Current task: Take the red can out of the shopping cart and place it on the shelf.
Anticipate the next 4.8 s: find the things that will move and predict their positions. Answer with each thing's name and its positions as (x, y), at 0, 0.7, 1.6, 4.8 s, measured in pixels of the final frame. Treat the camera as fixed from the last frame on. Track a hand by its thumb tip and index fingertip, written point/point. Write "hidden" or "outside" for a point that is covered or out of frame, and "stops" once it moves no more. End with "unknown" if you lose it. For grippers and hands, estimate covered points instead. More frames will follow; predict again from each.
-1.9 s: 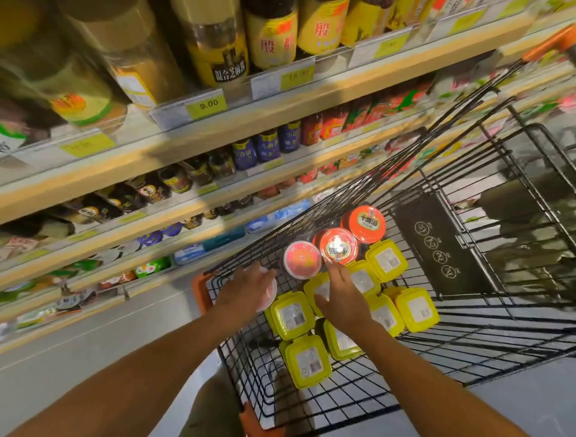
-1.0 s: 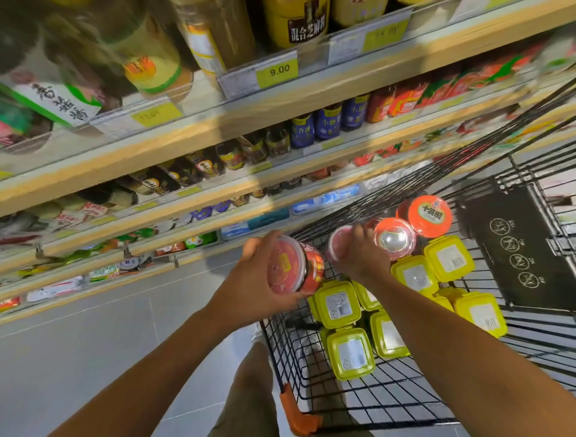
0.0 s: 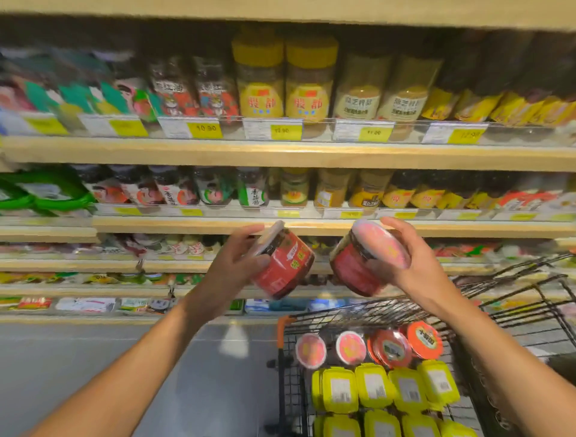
red can with clear lid: (283, 261) outside outside outside
red can with clear lid: (367, 257) outside outside outside
left hand: (275, 258)/(266, 231) outside outside outside
right hand: (363, 270)/(375, 221) outside outside outside

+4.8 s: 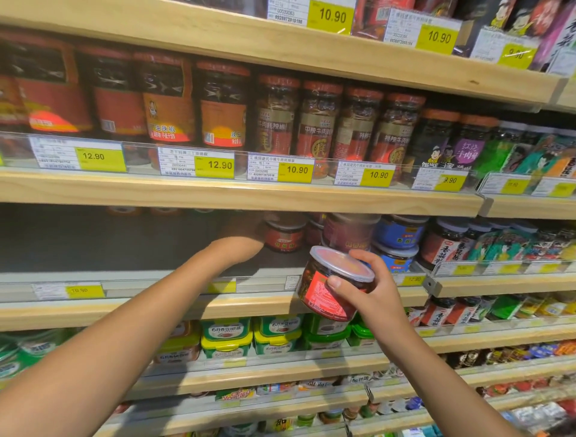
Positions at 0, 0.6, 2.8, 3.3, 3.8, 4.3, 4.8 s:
red can with clear lid: (334, 284) (271, 245) (286, 215) (287, 216) (287, 216) hidden hidden
left hand: (261, 235)/(254, 250) (285, 274)/(261, 248) (283, 223)/(277, 209) (271, 257)/(247, 255) (404, 359)/(395, 294) outside outside
right hand: (332, 282)/(347, 254) (304, 244)/(302, 225) (289, 241)/(289, 252) (286, 256)/(297, 259) (431, 343)/(438, 291) outside outside

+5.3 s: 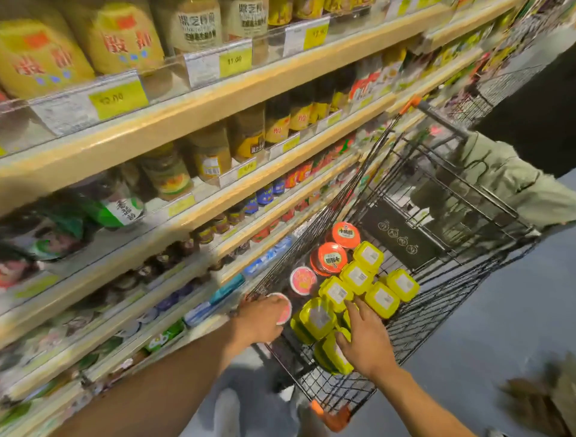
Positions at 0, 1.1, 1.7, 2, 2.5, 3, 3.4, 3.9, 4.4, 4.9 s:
red can with clear lid: (278, 308) (280, 309) (288, 281) (280, 268) (271, 273) (277, 269) (269, 250) (119, 343) hidden hidden
red can with clear lid: (302, 281) (302, 281) (302, 281) (301, 282) (298, 282) (305, 266) (320, 214) (262, 186) hidden hidden
left hand: (281, 328)/(285, 305) (275, 322)/(276, 291) (303, 299)/(273, 259) (298, 280)/(258, 248) (286, 280)/(247, 254) (288, 261)/(243, 244) (277, 241)/(234, 220) (69, 382)/(51, 284) unknown
right hand: (334, 332)/(346, 299) (321, 284)/(317, 266) (303, 283)/(307, 268) (299, 283)/(302, 273) (292, 291)/(302, 265) (299, 270)/(312, 254) (336, 224)/(322, 198) (301, 194)/(243, 142) unknown

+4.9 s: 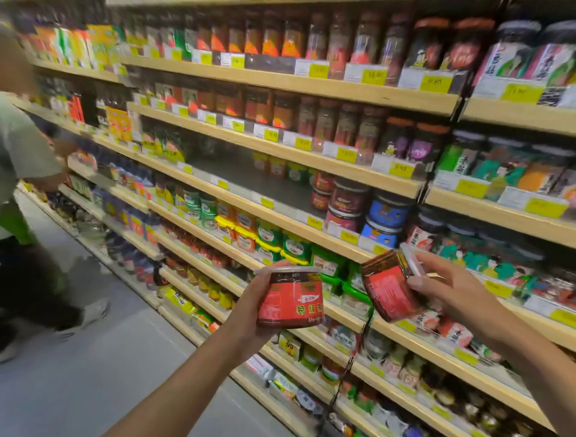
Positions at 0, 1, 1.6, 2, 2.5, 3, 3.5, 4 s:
red can with clear lid: (291, 296) (283, 182) (296, 192) (301, 197) (307, 199) (307, 203) stops
red can with clear lid: (395, 283) (321, 206) (308, 202) (308, 200) (304, 197) (296, 185) (297, 180) (301, 176)
left hand: (280, 277)/(297, 270) (287, 179)/(284, 174) (295, 194)/(293, 200) (299, 194)/(302, 200) (302, 191)/(308, 191) (296, 211)/(305, 178) (294, 189)/(295, 182) (301, 186)/(282, 187)
right hand: (413, 282)/(397, 254) (324, 205)/(337, 197) (310, 202)/(330, 196) (310, 201)/(332, 195) (305, 197)/(329, 190) (295, 180)/(315, 186) (309, 196)/(318, 186) (308, 193)/(314, 180)

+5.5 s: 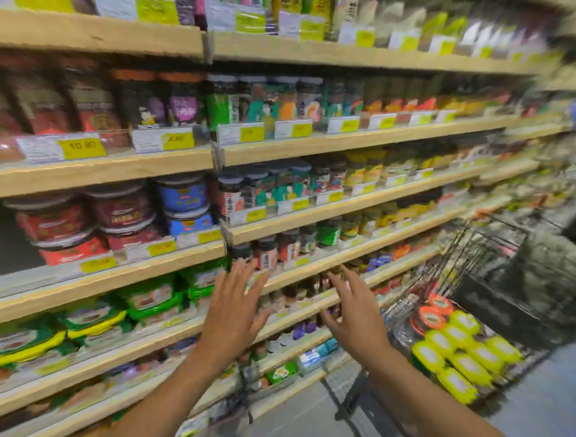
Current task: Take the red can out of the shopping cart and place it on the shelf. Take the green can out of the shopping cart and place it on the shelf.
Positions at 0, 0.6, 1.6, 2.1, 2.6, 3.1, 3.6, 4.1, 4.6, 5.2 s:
green tub with yellow lid: (428, 358) (428, 358) (428, 358) (428, 358) (427, 353) (418, 340) (421, 325) (419, 282) (396, 252) (255, 315)
green tub with yellow lid: (456, 386) (456, 386) (456, 386) (456, 386) (456, 386) (454, 389) (455, 369) (459, 287) (438, 225) (337, 252)
left hand: (270, 309)/(264, 272) (407, 340)/(410, 308) (435, 354)/(426, 324) (440, 367)/(420, 335) (447, 361)/(416, 333) (434, 349)/(409, 317) (440, 330)/(412, 304) (435, 287)/(414, 261) (418, 257)/(384, 233) (284, 331)/(227, 290)
right hand: (319, 308)/(329, 272) (466, 351)/(476, 326) (494, 355)/(497, 340) (490, 364)/(484, 348) (484, 380)/(460, 354) (475, 385)/(441, 357) (471, 375)/(444, 344) (472, 293)/(454, 273) (458, 226)/(431, 213) (360, 252)/(324, 230)

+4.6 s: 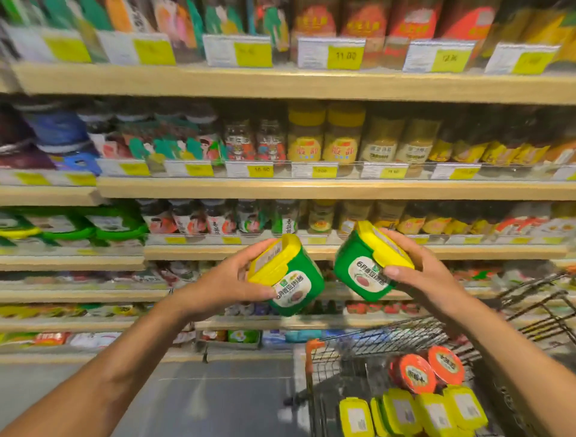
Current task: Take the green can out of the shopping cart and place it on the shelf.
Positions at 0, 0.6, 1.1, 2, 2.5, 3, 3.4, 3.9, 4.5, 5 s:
green tub with yellow lid: (287, 276) outside outside outside outside outside outside outside outside outside
green tub with yellow lid: (371, 261) (38, 250) outside outside outside outside outside outside outside outside
left hand: (278, 300)/(278, 243) outside outside outside unknown
right hand: (382, 278)/(375, 237) (14, 267)/(34, 213) outside outside outside outside outside outside outside outside

